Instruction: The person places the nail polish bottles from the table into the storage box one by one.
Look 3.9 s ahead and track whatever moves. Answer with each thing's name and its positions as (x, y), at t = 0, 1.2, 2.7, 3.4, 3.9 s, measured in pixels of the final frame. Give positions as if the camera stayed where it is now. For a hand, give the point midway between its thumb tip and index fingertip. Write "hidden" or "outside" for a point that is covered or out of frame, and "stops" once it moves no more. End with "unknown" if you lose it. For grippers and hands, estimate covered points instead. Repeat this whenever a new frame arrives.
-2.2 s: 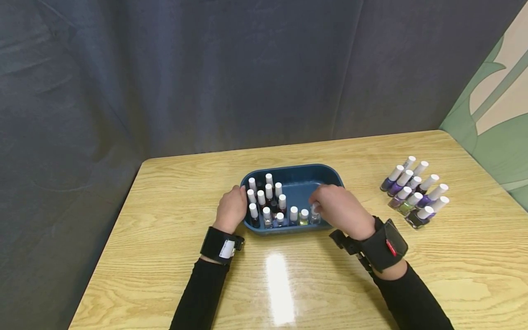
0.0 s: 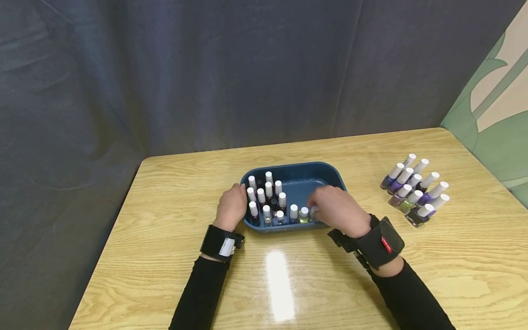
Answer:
mauve nail polish bottle: (399, 195) (399, 195) (399, 196) (398, 192) (374, 179)
right hand: (318, 210) (412, 185) (410, 190) (411, 185) (387, 171)

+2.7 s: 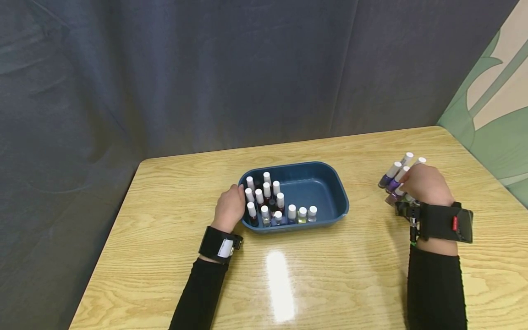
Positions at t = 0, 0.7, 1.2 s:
mauve nail polish bottle: (396, 195) (396, 191) (370, 178)
right hand: (408, 188) (408, 184) (384, 170)

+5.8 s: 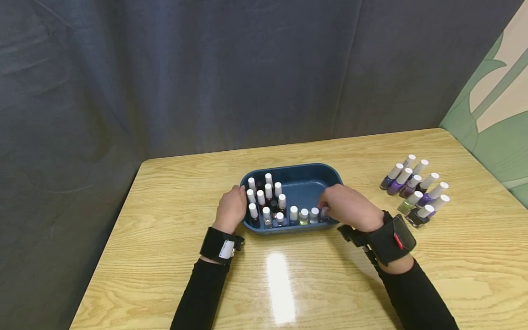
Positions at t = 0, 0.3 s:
right hand: (327, 213) (336, 203)

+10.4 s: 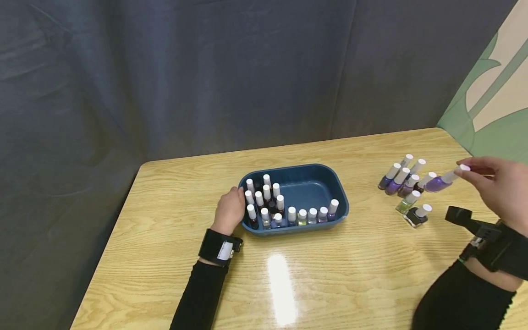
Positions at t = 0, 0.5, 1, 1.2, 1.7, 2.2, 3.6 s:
purple nail polish bottle: (444, 180) (392, 174) (336, 181) (333, 183) (330, 191) (328, 194) hidden
right hand: (461, 166) (407, 163) (345, 171) (341, 173) (337, 179) (334, 185) unknown

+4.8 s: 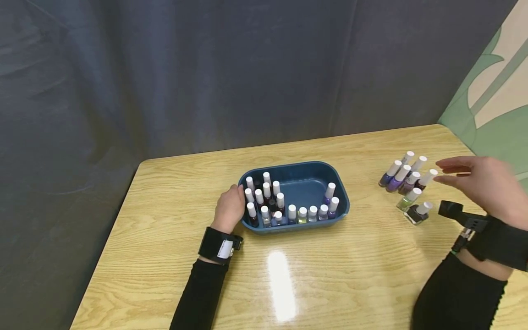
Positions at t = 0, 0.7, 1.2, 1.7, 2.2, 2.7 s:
right hand: (438, 171) (418, 189) (420, 198) (421, 195) (421, 186) unknown

